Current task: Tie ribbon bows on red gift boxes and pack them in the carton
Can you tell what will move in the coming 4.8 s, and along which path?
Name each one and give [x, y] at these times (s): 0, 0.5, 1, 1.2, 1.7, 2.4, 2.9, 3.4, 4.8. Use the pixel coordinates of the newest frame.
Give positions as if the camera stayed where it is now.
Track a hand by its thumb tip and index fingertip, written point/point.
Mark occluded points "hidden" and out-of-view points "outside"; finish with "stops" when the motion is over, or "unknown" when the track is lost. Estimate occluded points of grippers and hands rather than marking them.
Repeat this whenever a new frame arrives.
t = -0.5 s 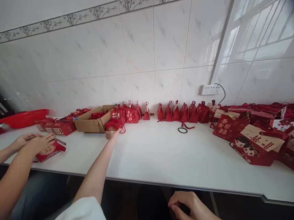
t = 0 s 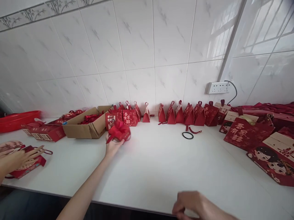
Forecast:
red gift box with ribbon bow: [119, 133] [184, 131] [185, 135] [185, 137] [191, 146] [191, 146] [190, 146] [188, 150] [190, 151]
left hand: [122, 139]/[111, 131] [188, 144]/[172, 129] [188, 150]/[172, 131] [186, 149]/[176, 134] [165, 134]/[166, 141] [148, 127]/[148, 130] [183, 142]/[182, 137] [173, 145]/[178, 146] [174, 140]/[170, 147]
right hand: [178, 213]/outside [203, 125]/[187, 122] [201, 131]/[187, 130] [203, 130]/[188, 130] [201, 128]/[202, 140] [241, 123]/[242, 134] [192, 139]/[190, 136] [194, 140]/[204, 147] [202, 138]/[202, 145]

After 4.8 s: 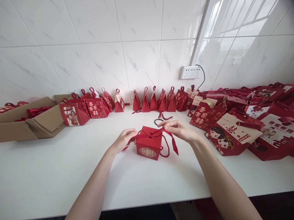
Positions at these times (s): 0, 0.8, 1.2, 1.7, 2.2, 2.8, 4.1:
red gift box with ribbon bow: [149, 143] [157, 147] stops
left hand: [138, 132]/[134, 140] [153, 126]/[154, 133] [149, 126]/[148, 128] [153, 131]/[152, 136] [153, 129]/[150, 128] [150, 127]/[148, 133] [149, 132]/[146, 134]
right hand: [163, 128]/[164, 134] [153, 134]/[152, 135] [152, 131]/[152, 133] [154, 129]/[153, 131] [155, 129]/[153, 130] [155, 136]/[155, 135] [162, 125]/[163, 130]

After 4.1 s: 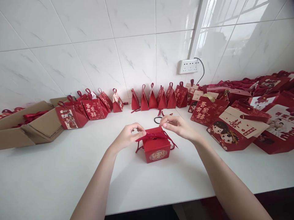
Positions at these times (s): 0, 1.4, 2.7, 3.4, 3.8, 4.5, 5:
red gift box with ribbon bow: [156, 145] [156, 147] [153, 147] [152, 150] stops
left hand: [147, 132]/[145, 134] [149, 139]/[147, 138] [144, 138]/[141, 143] [146, 129]/[144, 129] [144, 132]/[146, 132] [149, 135]/[151, 142] [148, 135]/[147, 146]
right hand: [161, 124]/[162, 129] [158, 134]/[162, 133] [150, 129]/[147, 135] [149, 138]/[147, 143] [148, 134]/[147, 138] [150, 132]/[150, 134] [159, 137]/[156, 142]

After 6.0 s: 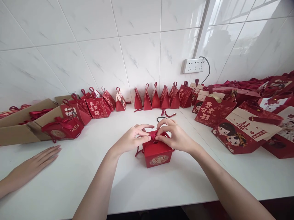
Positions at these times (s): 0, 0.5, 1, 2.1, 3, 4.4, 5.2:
red gift box with ribbon bow: [157, 151] [157, 150] [157, 152] [157, 157] [156, 154] [143, 175] [143, 174]
left hand: [151, 137]/[156, 143] [143, 144]/[140, 148] [145, 140]/[144, 146] [147, 145]/[146, 153] [144, 143]/[141, 153] [120, 164]/[117, 157] outside
right hand: [156, 137]/[158, 140] [166, 144]/[168, 145] [162, 137]/[172, 145] unknown

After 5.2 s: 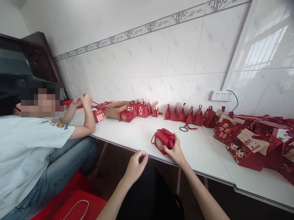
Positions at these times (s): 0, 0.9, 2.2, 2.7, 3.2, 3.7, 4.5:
red gift box with ribbon bow: [164, 141] [166, 142] [164, 141] [166, 141] [167, 140] [170, 125] [176, 125]
left hand: [147, 156]/[149, 155] [158, 211]/[157, 187] [145, 143]/[149, 150] [149, 134]/[150, 143] [155, 126]/[159, 132] [164, 119]/[163, 123] [170, 129]/[167, 130]
right hand: [164, 145]/[173, 133] [165, 146]/[175, 133] [166, 145]/[173, 136] [168, 146]/[175, 134] [171, 147]/[174, 133] [172, 131]/[176, 120] [180, 133]/[181, 120]

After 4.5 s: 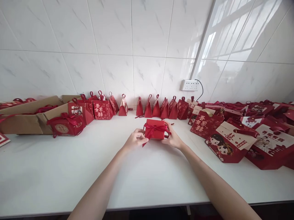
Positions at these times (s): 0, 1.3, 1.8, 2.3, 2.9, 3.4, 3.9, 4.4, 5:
red gift box with ribbon bow: [155, 130] [147, 135] [142, 134] [147, 135] stops
left hand: [149, 139]/[145, 142] [148, 134]/[140, 126] [145, 132]/[141, 127] [148, 132]/[141, 124] stops
right hand: [161, 140]/[160, 121] [157, 137]/[160, 140] [141, 140]/[134, 133] [157, 135]/[160, 140] [155, 146]/[161, 152] [151, 151]/[155, 158] [152, 152]/[156, 158] [152, 154]/[157, 160] [158, 135]/[161, 149]

